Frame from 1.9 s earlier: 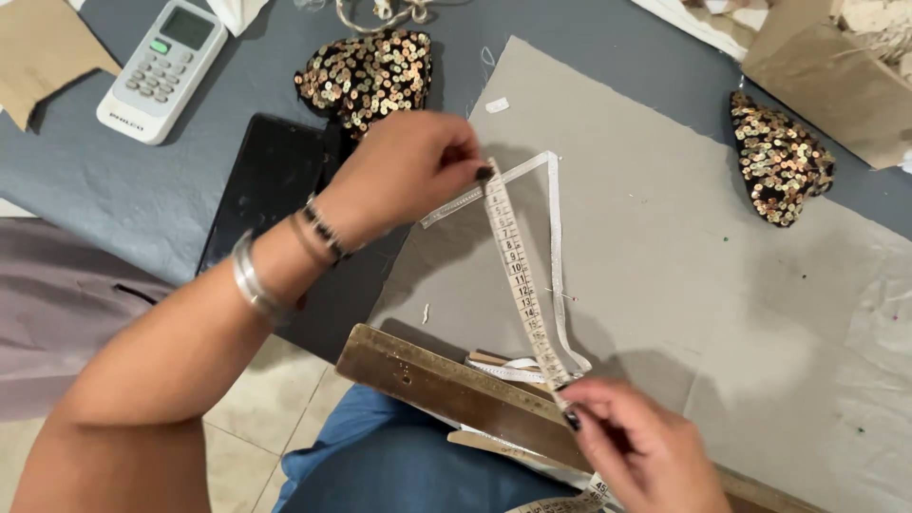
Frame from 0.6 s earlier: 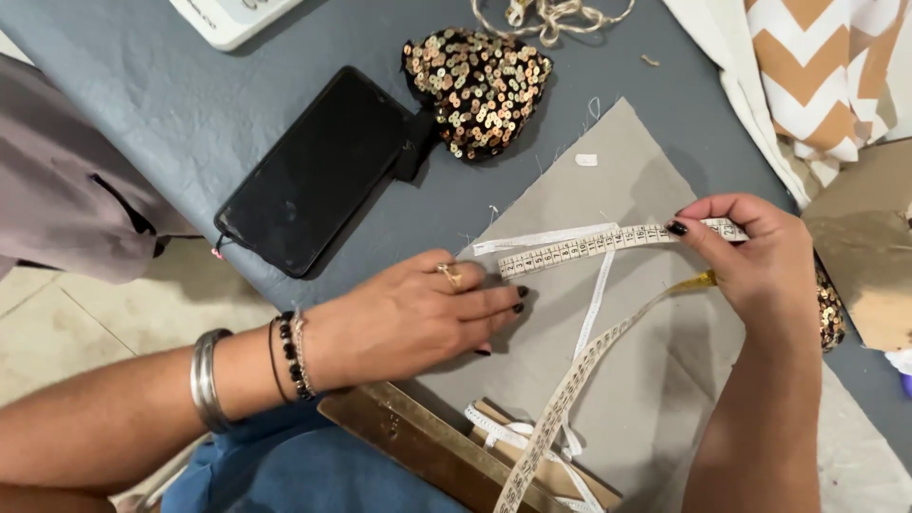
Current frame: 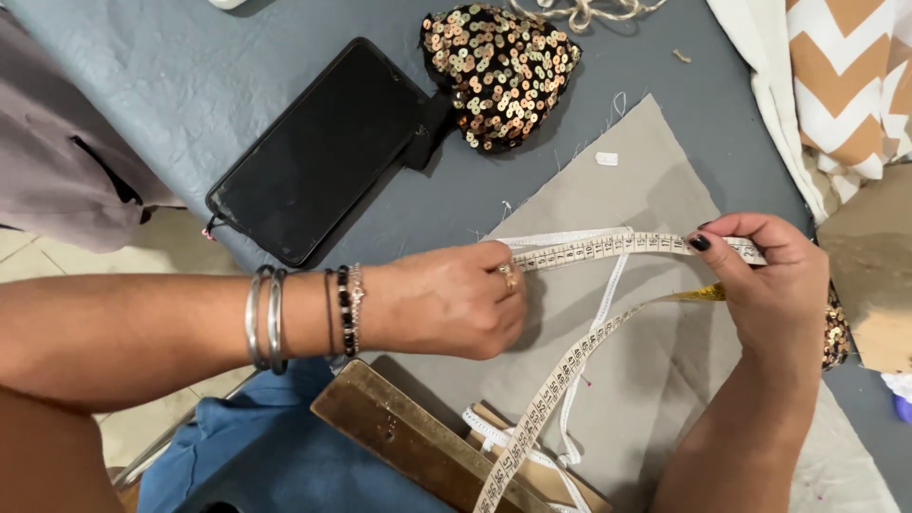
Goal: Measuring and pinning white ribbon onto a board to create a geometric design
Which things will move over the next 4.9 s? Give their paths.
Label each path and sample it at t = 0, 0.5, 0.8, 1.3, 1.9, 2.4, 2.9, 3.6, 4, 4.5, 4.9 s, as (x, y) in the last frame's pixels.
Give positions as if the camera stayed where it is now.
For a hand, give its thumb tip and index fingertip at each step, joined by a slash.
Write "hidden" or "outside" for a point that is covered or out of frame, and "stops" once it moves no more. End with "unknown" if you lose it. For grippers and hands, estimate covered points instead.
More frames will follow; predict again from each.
white and yellow measuring tape: (620, 244) (606, 247) (597, 244) (588, 241) (599, 245) (635, 378) (633, 372) (603, 384) (588, 403) (572, 410) (572, 410)
left hand: (519, 295)/(500, 302) (489, 269)/(487, 283) (491, 271)/(487, 286) (491, 271)/(485, 285) (493, 267)/(496, 278) (630, 230)/(645, 230) (619, 221)/(641, 226) (621, 268)/(608, 251) (602, 291)/(642, 259) (552, 317)/(548, 328) (613, 266)/(638, 240)
right hand: (698, 237)/(707, 234) (695, 237)/(706, 234) (681, 234)/(690, 229) (660, 229)/(668, 226) (687, 234)/(699, 222) outside (554, 475)/(556, 433) (547, 463)/(557, 407) (606, 509)/(605, 458) (610, 393)/(599, 376) (594, 386)/(597, 386)

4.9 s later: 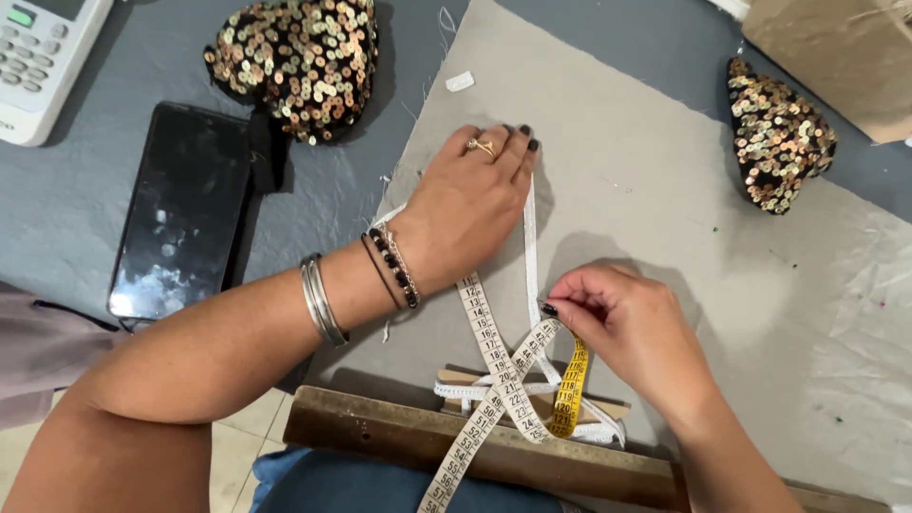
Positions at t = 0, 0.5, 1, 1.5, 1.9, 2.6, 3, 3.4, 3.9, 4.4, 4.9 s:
white and yellow measuring tape: (493, 346) (493, 346) (493, 346) (493, 346) (493, 346) (493, 346) (509, 364) (510, 366) (491, 368) (491, 357) (491, 357)
white ribbon: (532, 254) (532, 254) (532, 254) (498, 267) (524, 267) (521, 248) (552, 255) (551, 258) (535, 256) (529, 248) (539, 248)
left hand: (516, 185)/(534, 146) (550, 245)/(534, 146) (550, 247)/(533, 146) (551, 247)/(532, 146) (558, 250)/(531, 144) (559, 269)/(530, 143) (559, 283)/(533, 142) (559, 289)/(531, 144) (557, 290)/(529, 145) (560, 292)/(532, 144) (537, 219)/(522, 146)
right hand: (555, 307)/(558, 305) (565, 317)/(567, 311) (559, 323)/(551, 307) (544, 326)/(546, 333) (567, 324)/(565, 326) (558, 323)/(561, 314) (545, 398)/(546, 371) (560, 408)/(552, 381) (645, 397)/(645, 395) (559, 333)/(550, 326) (560, 346)/(548, 336)

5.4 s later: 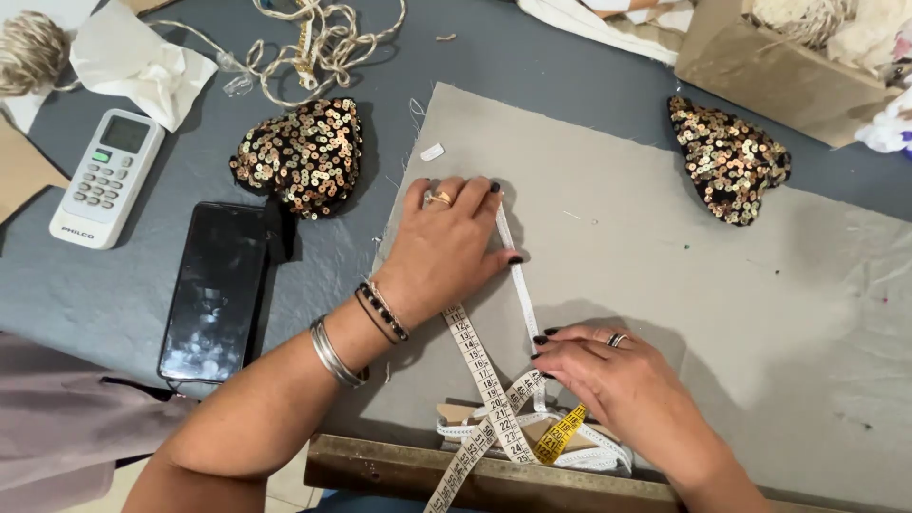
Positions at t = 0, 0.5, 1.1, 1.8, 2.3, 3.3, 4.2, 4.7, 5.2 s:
white and yellow measuring tape: (483, 373) (483, 373) (487, 402) outside outside outside (337, 326) (359, 294) (366, 290)
left hand: (521, 256)/(496, 193) (471, 189)/(489, 181) (434, 284)/(426, 294) outside outside (240, 154)/(268, 151) (440, 219)/(460, 220) (436, 218)/(466, 212) (439, 217)/(467, 211)
right hand: (550, 375)/(538, 367) (557, 379)/(550, 375) (623, 389)/(589, 367) outside outside (634, 308)/(607, 292) (497, 192)/(495, 187) (506, 179)/(508, 175) (497, 189)/(503, 185)

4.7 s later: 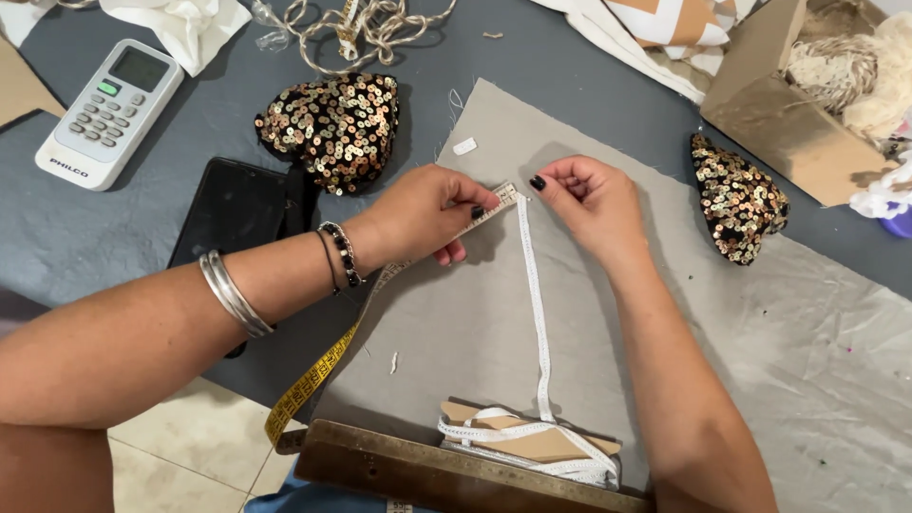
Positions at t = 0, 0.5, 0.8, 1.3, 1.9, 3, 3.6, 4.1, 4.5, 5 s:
white and yellow measuring tape: (385, 275) (392, 272) (393, 272) (404, 257) (391, 265) stops
left hand: (470, 210)/(499, 209) (473, 210)/(499, 208) (473, 208)/(500, 210) (410, 236)/(429, 234) (374, 272)/(379, 268) (374, 274)/(383, 268) (375, 276)/(382, 269) (369, 270)/(368, 261) stops
right hand: (538, 183)/(540, 180) (528, 191)/(534, 189) (520, 193)/(531, 191) (518, 194)/(529, 192) (514, 192)/(530, 197) (525, 188)/(535, 190) (517, 194)/(529, 192) stops

